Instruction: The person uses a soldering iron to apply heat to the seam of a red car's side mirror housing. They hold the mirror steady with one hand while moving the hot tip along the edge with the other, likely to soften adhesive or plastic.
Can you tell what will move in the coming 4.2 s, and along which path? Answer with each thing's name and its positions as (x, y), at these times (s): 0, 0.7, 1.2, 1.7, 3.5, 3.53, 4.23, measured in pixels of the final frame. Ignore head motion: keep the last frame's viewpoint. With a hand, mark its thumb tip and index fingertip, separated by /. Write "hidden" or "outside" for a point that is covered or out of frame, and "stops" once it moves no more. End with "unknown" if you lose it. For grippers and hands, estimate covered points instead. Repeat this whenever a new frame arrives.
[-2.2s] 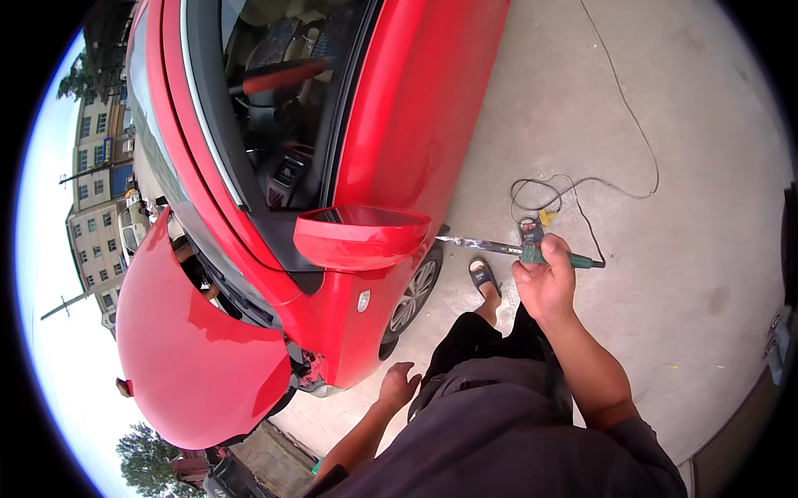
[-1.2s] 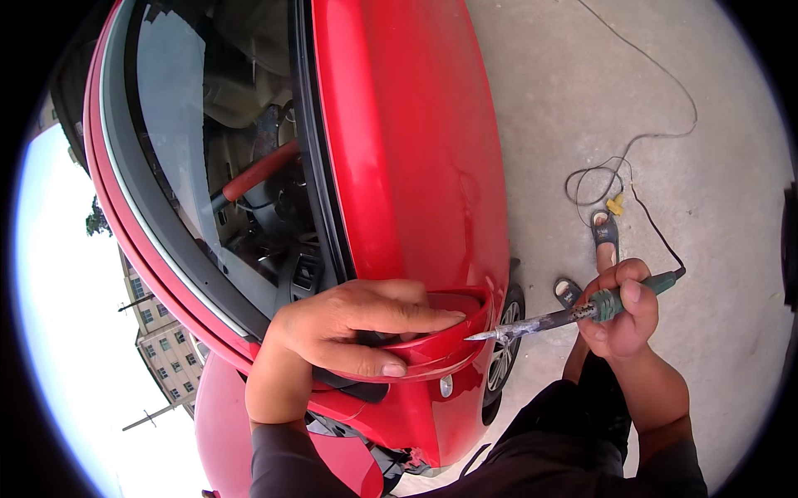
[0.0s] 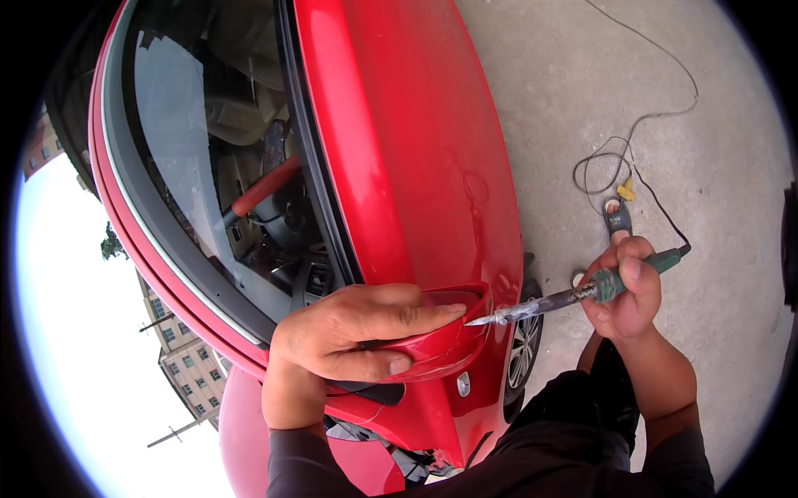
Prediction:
green-handled soldering iron: (594, 289) (595, 286) (599, 281) (594, 280) (591, 275) stops
right hand: (626, 266)/(626, 253) (628, 258)/(628, 257) (637, 249)/(631, 251) (629, 250)/(627, 239) (624, 247)/(623, 231) (624, 247)/(623, 231) (623, 240)/(620, 228)

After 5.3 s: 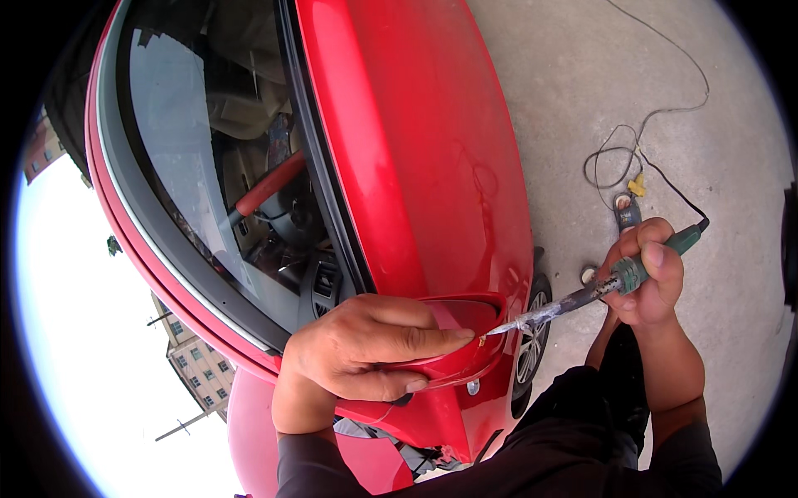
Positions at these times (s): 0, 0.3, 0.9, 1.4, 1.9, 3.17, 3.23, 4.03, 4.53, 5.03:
green-handled soldering iron: (615, 280) (613, 276) (600, 276) (602, 276) (601, 279) (603, 281) (602, 281) (605, 275) (605, 261) (601, 244)
left hand: (430, 387)/(465, 338) (426, 378)/(462, 339) (427, 382)/(454, 346) (429, 383)/(450, 348) (428, 381)/(448, 348) (425, 379)/(446, 346) (427, 379)/(448, 347) (428, 380)/(449, 348) (432, 386)/(453, 352) (432, 384)/(456, 353)
right hand: (647, 250)/(642, 249) (648, 233)/(641, 247) (633, 239)/(628, 236) (634, 235)/(628, 242) (639, 242)/(628, 233) (643, 249)/(635, 253) (638, 246)/(639, 257) (641, 239)/(638, 244) (630, 219)/(631, 223) (614, 192)/(633, 210)

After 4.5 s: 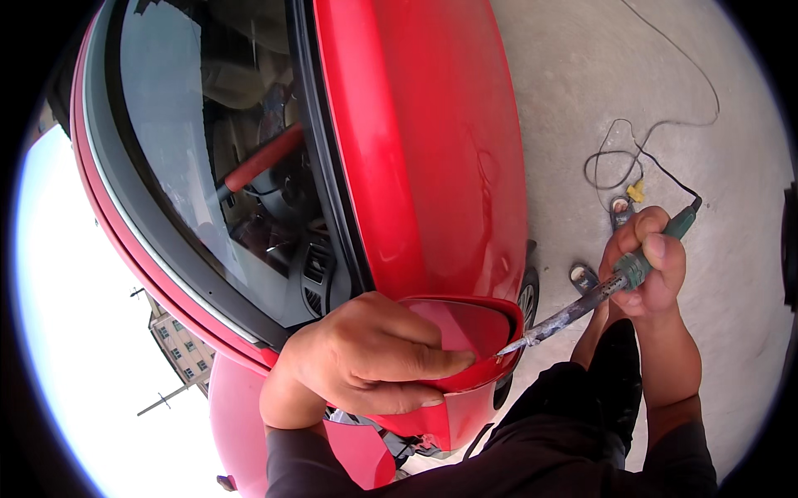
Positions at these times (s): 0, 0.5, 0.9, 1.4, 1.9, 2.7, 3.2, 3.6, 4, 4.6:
green-handled soldering iron: (620, 278) (620, 262) (625, 270) (629, 278) (632, 283) (637, 281) (645, 300) (641, 324) (583, 399) (545, 399)
right hand: (650, 240)/(648, 243) (643, 214)/(653, 231) (646, 223)/(663, 234) (655, 230)/(667, 244) (661, 236)/(674, 250) (664, 236)/(681, 244) (681, 265)/(683, 279) (680, 310)/(668, 325) (580, 428)/(611, 413) (528, 421)/(557, 427)

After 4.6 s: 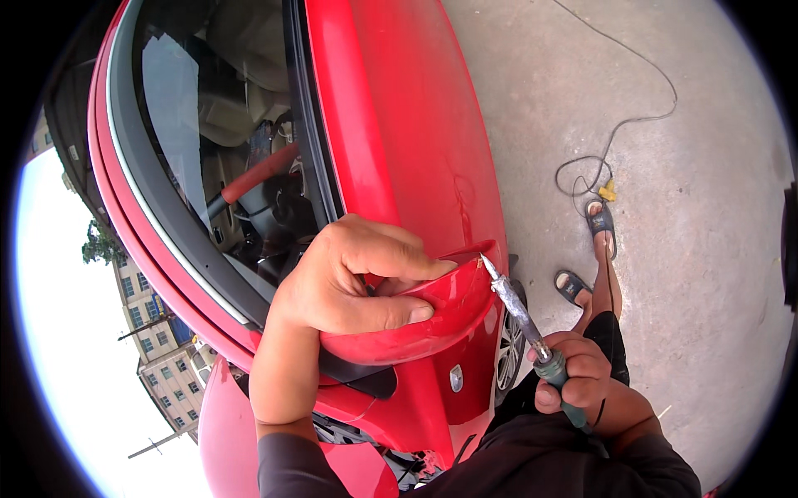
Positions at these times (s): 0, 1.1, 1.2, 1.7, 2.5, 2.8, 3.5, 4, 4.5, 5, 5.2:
green-handled soldering iron: (545, 356) (527, 363) (532, 366) (535, 365) (533, 364) (534, 366) (537, 366) (541, 362) stops
right hand: (532, 381)/(565, 386) (516, 384)/(541, 398) (519, 384)/(544, 399) (522, 383)/(546, 396) (523, 382)/(543, 395) (524, 384)/(546, 397) (528, 383)/(551, 396) (530, 382)/(555, 395) (529, 382)/(550, 396) (534, 380)/(561, 396) (533, 380)/(558, 394)

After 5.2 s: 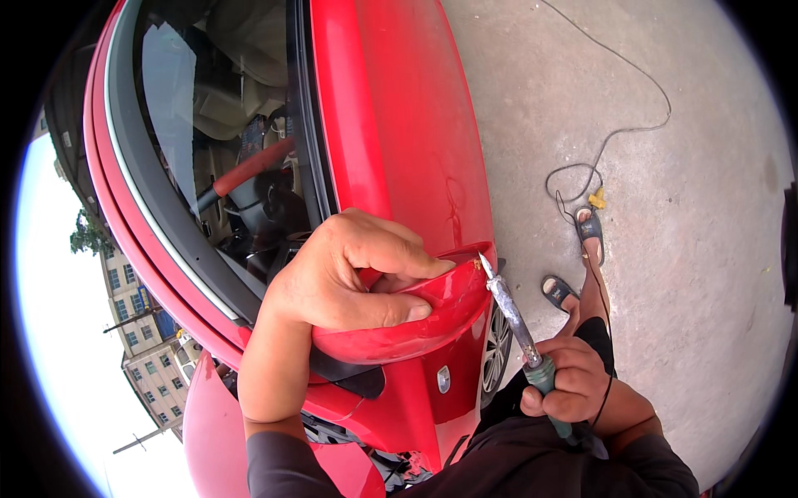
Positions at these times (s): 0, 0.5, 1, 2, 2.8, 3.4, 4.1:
green-handled soldering iron: (534, 361) (527, 364) (525, 366) (519, 372) (527, 365) (543, 366) (581, 352)
right hand: (524, 381)/(549, 395) (512, 381)/(535, 396) (512, 382)/(539, 397) (507, 390)/(529, 403) (513, 382)/(540, 396) (531, 393)/(564, 399) (582, 397)/(616, 384)

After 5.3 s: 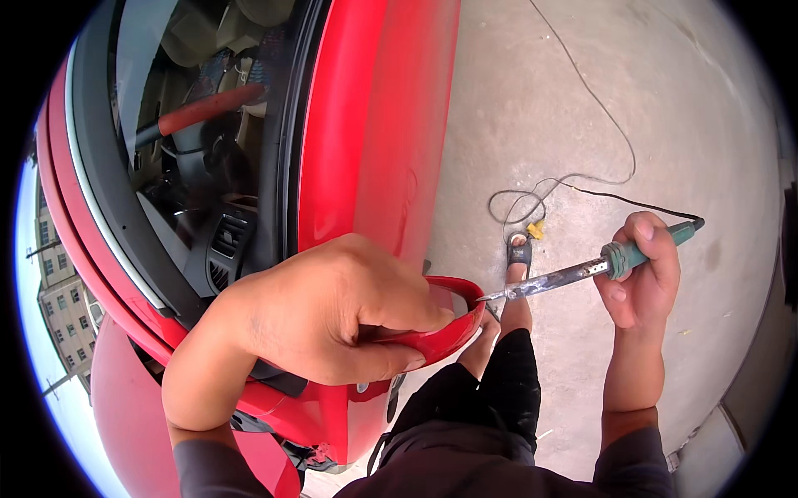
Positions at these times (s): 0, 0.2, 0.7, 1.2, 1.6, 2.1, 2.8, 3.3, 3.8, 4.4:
green-handled soldering iron: (603, 264) (624, 272) (630, 285) (622, 258) (599, 183) (520, 186) (512, 197) (560, 196) (621, 232) (482, 233)
left hand: (413, 358)/(446, 325) (417, 366)/(447, 330) (418, 365)/(440, 342) (414, 369)/(440, 346) (410, 377)/(413, 355) (373, 377)/(361, 363) (379, 388)/(381, 366) (379, 373)/(380, 348) (422, 369)/(430, 353) (405, 366)/(434, 327)
right hand: (645, 219)/(635, 246) (656, 225)/(649, 251) (667, 225)/(660, 252) (649, 192)/(642, 206) (588, 120)/(593, 138) (501, 143)/(515, 158) (501, 160)/(504, 173) (546, 132)/(575, 158) (647, 192)/(647, 219) (488, 315)/(498, 245)

